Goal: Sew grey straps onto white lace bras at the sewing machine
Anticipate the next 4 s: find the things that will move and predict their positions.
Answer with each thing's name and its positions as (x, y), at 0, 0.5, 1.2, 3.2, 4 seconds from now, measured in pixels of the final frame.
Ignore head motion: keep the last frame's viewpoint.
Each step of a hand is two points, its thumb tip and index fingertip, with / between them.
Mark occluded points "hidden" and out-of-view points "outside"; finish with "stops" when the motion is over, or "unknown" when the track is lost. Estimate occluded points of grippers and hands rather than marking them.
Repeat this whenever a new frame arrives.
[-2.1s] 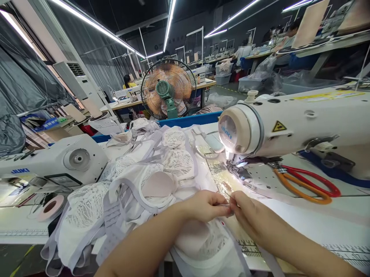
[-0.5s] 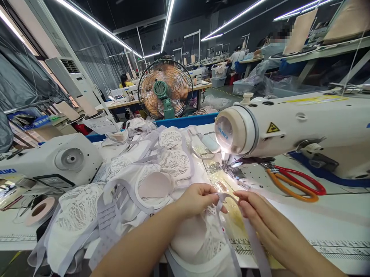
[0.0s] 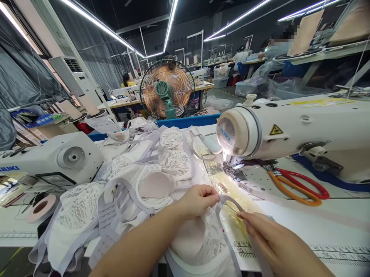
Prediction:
thin metal needle tool: (232, 209) (231, 209) (234, 211) (236, 209) (245, 196)
right hand: (244, 223)/(235, 221) (242, 222)/(233, 219) (247, 224)/(237, 223) (246, 218)/(244, 222) (238, 204)/(245, 221)

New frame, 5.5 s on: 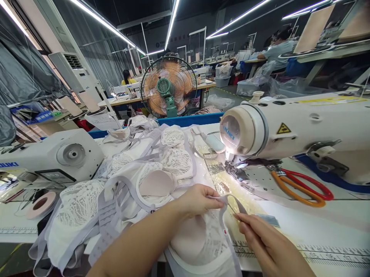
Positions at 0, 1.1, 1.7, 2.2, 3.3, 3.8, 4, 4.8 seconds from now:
white lace bra with grey strap: (198, 240) (198, 242) (199, 241) (200, 243) (202, 245) (202, 246) (202, 247) (202, 250)
thin metal needle tool: (233, 210) (231, 213) (229, 196) (235, 189) (238, 218) (235, 219) stops
left hand: (226, 206)/(225, 206) (225, 206)/(223, 207) (228, 209)/(223, 207) (224, 210)/(221, 203) (230, 217)/(223, 213) (229, 219)/(223, 215) (228, 218)/(222, 215) (225, 217)/(221, 217)
right hand: (241, 228)/(231, 218) (241, 224)/(232, 222) (227, 204)/(232, 215) (238, 205)/(238, 210) (250, 232)/(250, 243) (240, 227)/(245, 246) (238, 226)/(243, 245) (237, 225)/(246, 247)

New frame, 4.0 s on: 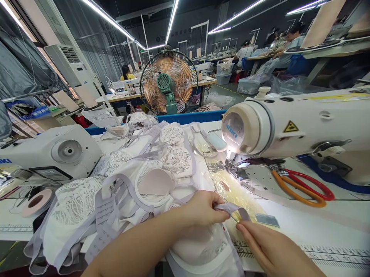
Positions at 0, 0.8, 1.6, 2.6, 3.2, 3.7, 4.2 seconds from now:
thin metal needle tool: (234, 219) (233, 218) (229, 206) hidden hidden (233, 205) hidden
left hand: (228, 218)/(222, 214) (225, 216)/(220, 216) (227, 220)/(224, 217) (226, 220)/(222, 214) (229, 216)/(223, 211) (224, 215)/(221, 210) (221, 213)/(214, 210)
right hand: (239, 226)/(242, 244) (237, 225)/(246, 247) (235, 214)/(231, 215) (233, 204)/(229, 210) (244, 223)/(248, 232) (235, 214)/(234, 222) (235, 213)/(232, 223)

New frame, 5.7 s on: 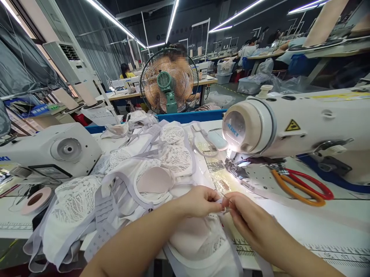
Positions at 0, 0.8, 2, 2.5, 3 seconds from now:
thin metal needle tool: hidden hidden (232, 202) (236, 184) hidden
left hand: (226, 210)/(220, 211) (223, 206)/(218, 207) (223, 211)/(217, 208) (223, 210)/(218, 208) (225, 205)/(223, 203)

